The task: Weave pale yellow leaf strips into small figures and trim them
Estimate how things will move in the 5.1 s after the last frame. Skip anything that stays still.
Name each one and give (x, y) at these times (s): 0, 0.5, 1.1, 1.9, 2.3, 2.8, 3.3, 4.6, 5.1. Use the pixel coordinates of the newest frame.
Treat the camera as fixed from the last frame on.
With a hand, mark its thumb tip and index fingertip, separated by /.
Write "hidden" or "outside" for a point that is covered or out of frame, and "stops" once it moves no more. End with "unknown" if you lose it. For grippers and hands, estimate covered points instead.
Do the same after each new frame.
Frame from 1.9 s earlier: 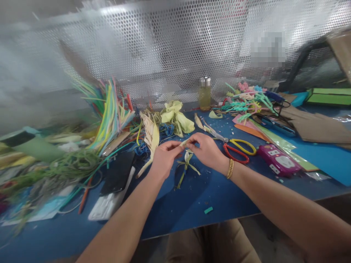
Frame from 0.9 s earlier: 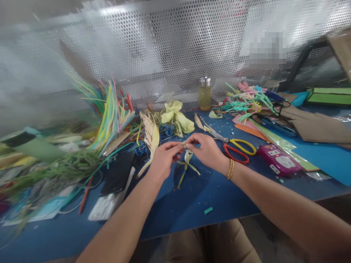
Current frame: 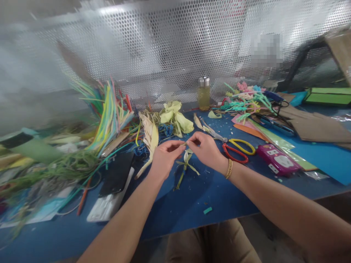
woven leaf figure: (185, 164) (185, 164) (185, 164) (186, 159) (184, 146) (185, 149) (187, 149) (180, 148) (181, 148)
left hand: (187, 146)/(185, 144) (184, 144)/(182, 146) (185, 148)/(182, 146) (187, 161)/(182, 162) (188, 152)/(183, 146) (188, 149)/(188, 150) (190, 149)/(187, 150) (183, 144)/(180, 146) (184, 143)/(181, 146)
right hand: (189, 143)/(191, 146) (185, 148)/(184, 145) (185, 148)/(185, 148) (191, 141)/(194, 144) (189, 144)/(190, 146) (188, 146)/(189, 148) (189, 147)/(190, 149) (189, 147)/(185, 141) (187, 145)/(184, 145)

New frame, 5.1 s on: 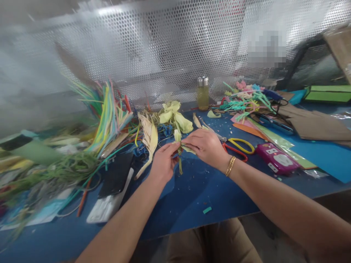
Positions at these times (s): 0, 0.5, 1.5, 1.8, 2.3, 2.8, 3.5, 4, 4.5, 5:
short pale yellow leaf strip: (183, 144) (182, 142) (182, 143) (181, 144) (185, 145) (184, 143) (184, 146) (184, 145) (188, 151) (188, 149)
woven leaf figure: (179, 148) (181, 147) (178, 147) (181, 148) (183, 148) (182, 148) (185, 151) (186, 151) (190, 157) (189, 155)
left hand: (182, 143)/(179, 146) (185, 144)/(182, 145) (181, 143)/(177, 146) (183, 144)/(181, 146) (185, 145)/(182, 145) (184, 144)/(180, 145) (186, 145)/(183, 150) (188, 147)/(185, 148) (193, 154)/(189, 155) (188, 147)/(186, 150)
right hand: (185, 145)/(182, 145) (187, 141)/(184, 143) (189, 135)/(186, 139) (184, 144)/(185, 147) (188, 143)/(190, 147) (188, 140)/(188, 146) (186, 145)/(188, 148) (187, 144)/(188, 146) (186, 149)/(189, 151) (188, 146)/(189, 149)

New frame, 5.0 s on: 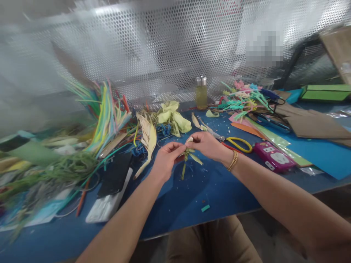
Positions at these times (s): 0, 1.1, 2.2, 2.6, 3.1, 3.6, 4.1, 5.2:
short pale yellow leaf strip: (186, 148) (184, 151) (186, 147) (182, 147) (179, 144) (180, 148) (187, 149) (179, 148)
woven leaf figure: (187, 153) (186, 154) (186, 152) (185, 151) (178, 148) (178, 153) (189, 156) (175, 155)
left hand: (186, 146)/(184, 149) (185, 149)/(183, 150) (188, 149)/(185, 150) (188, 149)/(184, 150) (179, 145)/(176, 146) (181, 149)/(179, 149) (189, 152)/(186, 152) (177, 150)/(172, 151)
right hand: (186, 145)/(188, 148) (183, 147)/(186, 149) (184, 144)/(186, 143) (182, 141)/(188, 144) (181, 145)/(184, 145) (180, 153)/(183, 148) (185, 149)/(194, 149) (183, 153)/(183, 149)

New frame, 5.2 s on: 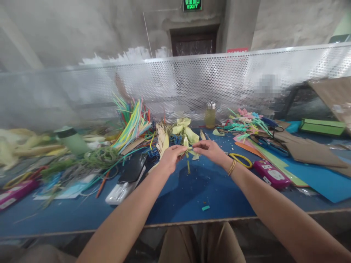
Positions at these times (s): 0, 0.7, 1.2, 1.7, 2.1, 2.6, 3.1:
short pale yellow leaf strip: (190, 148) (193, 150) (193, 148) (196, 146) (191, 151) (190, 151) (204, 152)
woven leaf figure: (187, 152) (191, 154) (197, 154) (202, 147) (194, 155) (192, 154) (187, 161)
left hand: (189, 148)/(185, 149) (193, 150)/(189, 151) (198, 153)/(194, 150) (195, 151)/(192, 148) (197, 154)/(193, 153) (193, 155)/(190, 151) (191, 157)/(187, 156)
right hand: (193, 151)/(193, 150) (195, 146)/(194, 148) (196, 146)/(200, 150) (202, 143)/(204, 147) (194, 149)/(196, 153) (195, 152)/(195, 148) (205, 143)/(205, 143)

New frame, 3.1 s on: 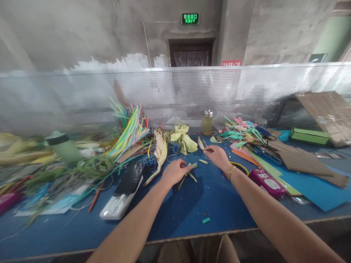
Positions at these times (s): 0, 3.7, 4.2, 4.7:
small pale green husk scrap: (214, 140) (214, 140) (214, 139) (203, 136)
left hand: (191, 167)/(186, 166) (178, 132)/(176, 135) unknown
right hand: (205, 152)/(205, 153) (176, 131)/(175, 135) (215, 139)/(215, 141) (208, 140)/(210, 136)

